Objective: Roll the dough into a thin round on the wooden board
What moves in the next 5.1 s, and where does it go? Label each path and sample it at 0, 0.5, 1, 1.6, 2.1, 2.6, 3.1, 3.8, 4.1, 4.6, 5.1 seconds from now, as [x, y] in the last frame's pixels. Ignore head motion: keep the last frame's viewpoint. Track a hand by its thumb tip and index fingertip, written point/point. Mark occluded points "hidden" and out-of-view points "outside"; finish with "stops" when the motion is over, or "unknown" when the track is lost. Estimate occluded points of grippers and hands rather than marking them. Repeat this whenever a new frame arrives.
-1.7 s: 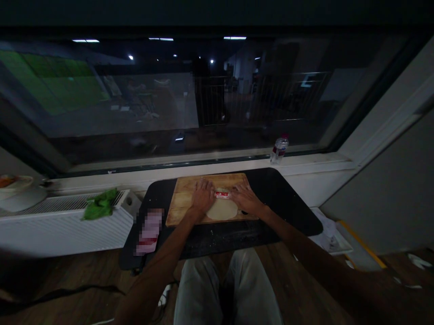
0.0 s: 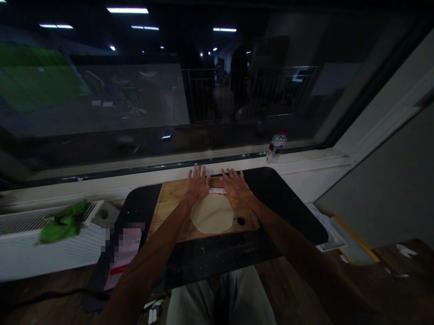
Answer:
wooden rolling pin with red label: [217, 190] [216, 192] [217, 188] [218, 194] [221, 177] [214, 182] [213, 182] stops
left hand: [208, 176]/[205, 165] [207, 184]/[203, 173] [208, 174]/[205, 164] [205, 185]/[203, 176] [209, 191]/[210, 192] [209, 194]/[209, 192] [209, 191]/[211, 190] [209, 189]/[207, 188] [209, 191]/[212, 191] [211, 193]/[213, 194] [208, 193]/[210, 196]
right hand: [221, 179]/[221, 169] [222, 187]/[221, 174] [220, 178]/[221, 167] [217, 196]/[218, 186] [221, 187]/[223, 177] [217, 194]/[213, 181] [215, 192]/[212, 181] [215, 193]/[213, 179] [214, 192]/[213, 180] stops

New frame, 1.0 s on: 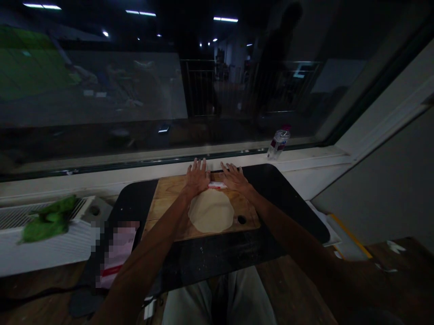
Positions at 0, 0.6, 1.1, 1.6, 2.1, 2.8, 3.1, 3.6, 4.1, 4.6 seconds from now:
wooden rolling pin with red label: [217, 185] [218, 191] [221, 174] [214, 179] [213, 178] [214, 177] [214, 176] [215, 176] [212, 176] [221, 177]
left hand: [208, 170]/[205, 159] [204, 182]/[203, 172] [209, 188]/[210, 189] [208, 191]/[209, 189] [208, 188]/[211, 187] [208, 186]/[207, 185] [208, 188]/[212, 188] [210, 190]/[213, 191] [208, 190]/[210, 193] [206, 189]/[208, 190]
right hand: [221, 175]/[222, 163] [217, 194]/[218, 183] [221, 184]/[224, 174] [217, 191]/[213, 178] [215, 190]/[211, 177] [214, 190]/[212, 176] [214, 189]/[213, 177] [212, 187]/[213, 177] [211, 188]/[212, 177] [219, 188]/[218, 176]

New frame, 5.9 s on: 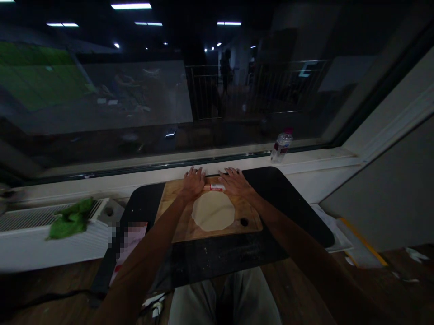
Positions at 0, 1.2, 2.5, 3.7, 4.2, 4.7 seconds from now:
wooden rolling pin with red label: [216, 188] [216, 194] [216, 206] [218, 204] [217, 219] [217, 214]
left hand: [203, 174]/[202, 168] [200, 190]/[201, 181] [198, 212]/[200, 201] [200, 188]/[196, 177] [197, 215]/[197, 201] [199, 208]/[195, 195]
right hand: [217, 180]/[216, 172] [220, 193]/[220, 183] [225, 218]/[221, 203] [227, 185]/[229, 175] [233, 215]/[232, 197] [229, 218]/[225, 209]

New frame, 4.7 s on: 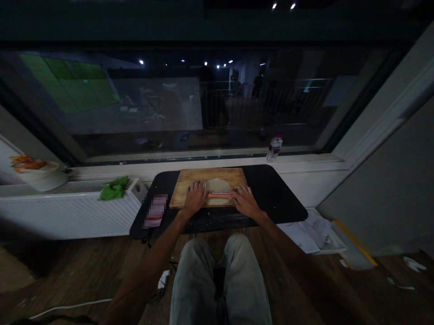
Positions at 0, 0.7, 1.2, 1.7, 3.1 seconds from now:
wooden rolling pin with red label: [219, 195] [233, 181] [212, 191] [210, 197] [210, 191]
flat round of dough: [218, 191] [218, 192] [209, 188] stops
left hand: [206, 189]/[203, 180] [227, 200]/[213, 182] [194, 182]/[194, 180] [196, 193]/[195, 184] [197, 185]/[192, 176]
right hand: [228, 197]/[226, 192] [245, 188]/[244, 186] [225, 194]/[223, 191] [220, 192]/[223, 185] [216, 179]/[215, 168]

